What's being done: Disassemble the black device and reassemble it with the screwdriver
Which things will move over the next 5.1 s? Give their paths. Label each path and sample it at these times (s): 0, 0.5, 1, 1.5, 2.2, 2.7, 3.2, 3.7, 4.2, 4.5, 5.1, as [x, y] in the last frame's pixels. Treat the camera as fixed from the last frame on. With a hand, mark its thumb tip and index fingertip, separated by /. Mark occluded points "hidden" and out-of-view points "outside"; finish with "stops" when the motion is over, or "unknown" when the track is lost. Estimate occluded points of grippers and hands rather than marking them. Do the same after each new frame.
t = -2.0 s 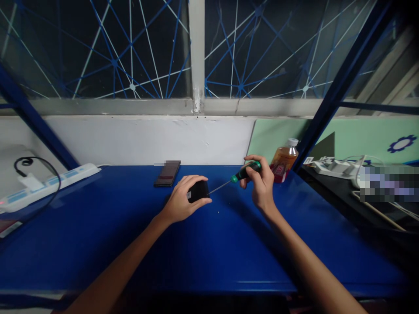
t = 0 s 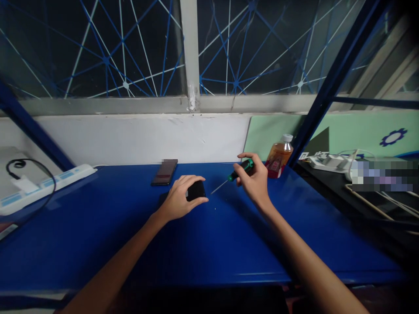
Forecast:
black rectangular device: [191, 193] [188, 202] [187, 203] [189, 198] [188, 195] [185, 196] [181, 202] [185, 215] [188, 212] [186, 207] [182, 204]
green and black screwdriver: [234, 175] [230, 186] [228, 187] [233, 182] [235, 180] [236, 181] [236, 181] [239, 179] [240, 179] [237, 178] [231, 176]
left hand: [207, 199]/[205, 182] [211, 211]/[212, 191] [202, 209]/[211, 195] [203, 201]/[210, 195] [201, 195]/[204, 186] [195, 192]/[199, 186] [200, 189]/[196, 185] [191, 184]/[185, 188] [198, 187]/[198, 192] [196, 185]/[195, 189] [207, 196]/[210, 193]
right hand: [236, 165]/[238, 158] [231, 174]/[230, 169] [229, 176]/[228, 171] [235, 171]/[234, 166] [239, 168]/[238, 164] [239, 168]/[239, 165] [240, 169]/[239, 165] [244, 167]/[244, 164] [245, 167]/[245, 164] [242, 166]/[243, 164] [235, 166]/[236, 161]

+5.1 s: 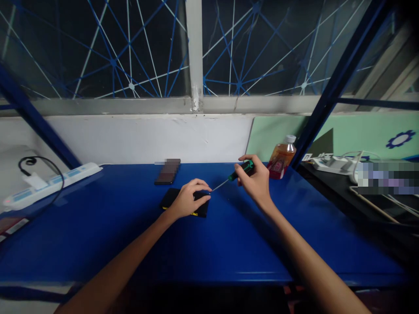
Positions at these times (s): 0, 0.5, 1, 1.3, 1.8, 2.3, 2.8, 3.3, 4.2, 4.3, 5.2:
left hand: [209, 196]/[213, 192] [210, 194]/[211, 196] [208, 189]/[211, 188] [207, 188]/[210, 186] [207, 188]/[210, 184] [207, 189]/[211, 187] [207, 188]/[209, 188] [207, 188]/[210, 187] [208, 188]/[211, 187] [207, 189]/[211, 187] [212, 209]/[214, 183]

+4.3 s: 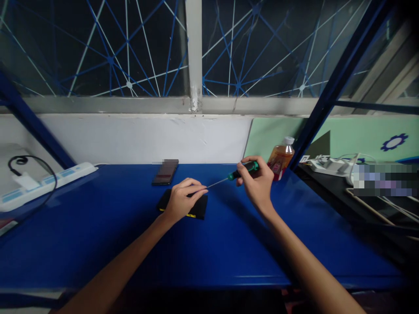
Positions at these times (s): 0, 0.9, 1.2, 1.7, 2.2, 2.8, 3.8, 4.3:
black rectangular device: [183, 205] [185, 204] [185, 202] [191, 192] stops
left hand: [205, 190]/[209, 189] [210, 211]/[212, 184] [206, 222]/[210, 190] [206, 204]/[206, 176] [207, 205]/[207, 177] stops

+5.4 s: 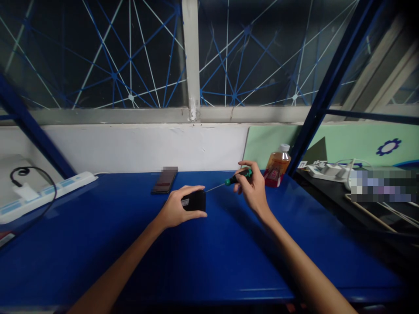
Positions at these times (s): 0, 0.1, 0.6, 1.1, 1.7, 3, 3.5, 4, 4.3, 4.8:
right hand: [238, 174]/[239, 165] [237, 174]/[239, 165] [239, 173]/[239, 165] [239, 172]/[238, 167] [236, 173]/[238, 167] [233, 173]/[236, 168] [231, 174]/[237, 165] [232, 174]/[236, 166] [231, 174]/[236, 166] [228, 175]/[236, 167]

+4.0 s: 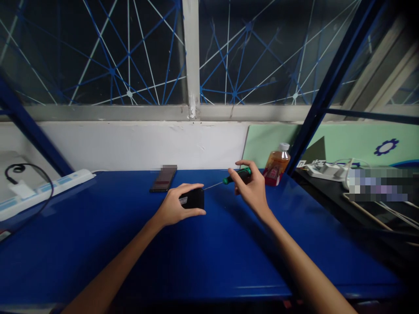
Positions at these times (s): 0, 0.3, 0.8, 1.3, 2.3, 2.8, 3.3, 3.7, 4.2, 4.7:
black rectangular device: [189, 200] [189, 200] [189, 200] [188, 206] [184, 212] stops
left hand: [204, 211]/[204, 186] [205, 212]/[205, 187] [204, 211]/[205, 187] [207, 219]/[209, 192] [211, 212]/[213, 207] [210, 209]/[208, 207] [209, 207]/[210, 205] [208, 205]/[210, 205] [207, 204]/[211, 202] [206, 201]/[210, 200]

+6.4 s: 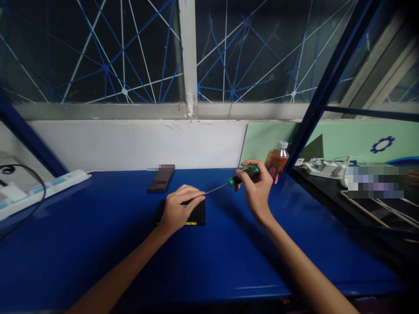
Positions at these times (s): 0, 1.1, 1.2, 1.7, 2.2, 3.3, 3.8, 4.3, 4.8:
black rectangular device: [181, 212] [184, 211] [185, 209] [189, 197] stops
left hand: [203, 197]/[207, 196] [204, 225]/[209, 198] [204, 223]/[209, 197] [203, 206]/[204, 186] [201, 201]/[201, 183] stops

